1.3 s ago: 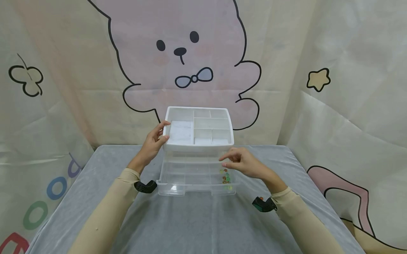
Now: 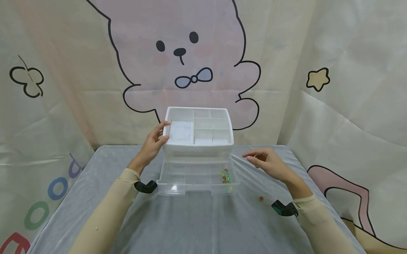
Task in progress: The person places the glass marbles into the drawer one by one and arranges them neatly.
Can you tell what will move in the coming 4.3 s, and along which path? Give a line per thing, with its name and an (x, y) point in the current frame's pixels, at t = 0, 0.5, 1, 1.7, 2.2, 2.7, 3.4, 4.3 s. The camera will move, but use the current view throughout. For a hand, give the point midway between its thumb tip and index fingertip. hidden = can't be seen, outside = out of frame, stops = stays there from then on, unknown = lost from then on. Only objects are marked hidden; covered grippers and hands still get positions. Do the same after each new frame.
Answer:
red-orange glass marble: (261, 199) (261, 199) (261, 199) (261, 199) (261, 199) (261, 199) (261, 196) (255, 176)
right hand: (249, 159) (257, 168) (259, 182) (265, 197) (262, 200) (264, 201) (264, 195) (258, 179)

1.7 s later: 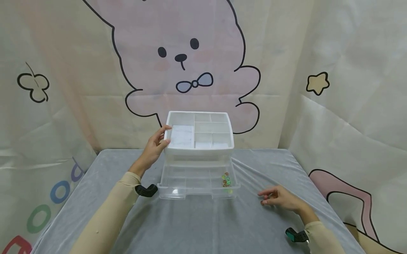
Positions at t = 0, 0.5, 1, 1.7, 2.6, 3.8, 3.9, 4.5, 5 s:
red-orange glass marble: (262, 202) (262, 202) (262, 202) (262, 199) (255, 179) (244, 164) (243, 164) (238, 160) (234, 160)
right hand: (265, 201) (263, 203) (265, 205) (265, 199) (259, 182) (246, 166) (245, 166) (241, 162) (236, 163)

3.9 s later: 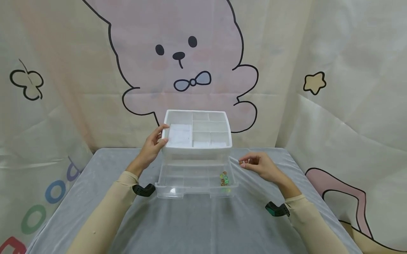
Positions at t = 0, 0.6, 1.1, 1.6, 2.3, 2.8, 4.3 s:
red-orange glass marble: (241, 163) (237, 159) (232, 159) (227, 160) (223, 160) (222, 161) (224, 169)
right hand: (244, 165) (239, 161) (234, 162) (229, 163) (224, 163) (224, 163) (228, 163)

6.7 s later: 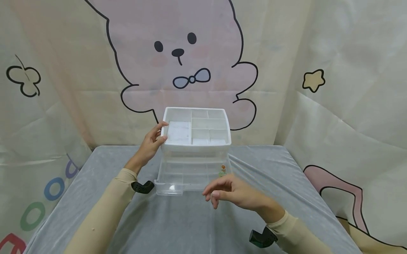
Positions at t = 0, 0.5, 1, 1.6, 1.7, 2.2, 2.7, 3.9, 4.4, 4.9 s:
clear plastic drawer: (195, 177) (195, 177) (195, 177) (195, 177) (195, 177) (196, 177) (195, 177) (196, 170) (195, 166) (195, 162)
right hand: (211, 197) (205, 203) (200, 205) (197, 199) (197, 198) (196, 194) (197, 191) (199, 182) (199, 176) (198, 170)

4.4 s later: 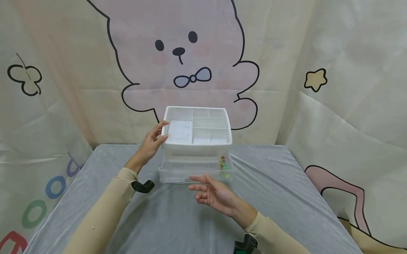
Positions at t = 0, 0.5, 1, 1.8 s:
clear plastic drawer: (196, 166) (196, 161) (196, 157) (195, 154)
right hand: (200, 176) (199, 170) (198, 164) (199, 159)

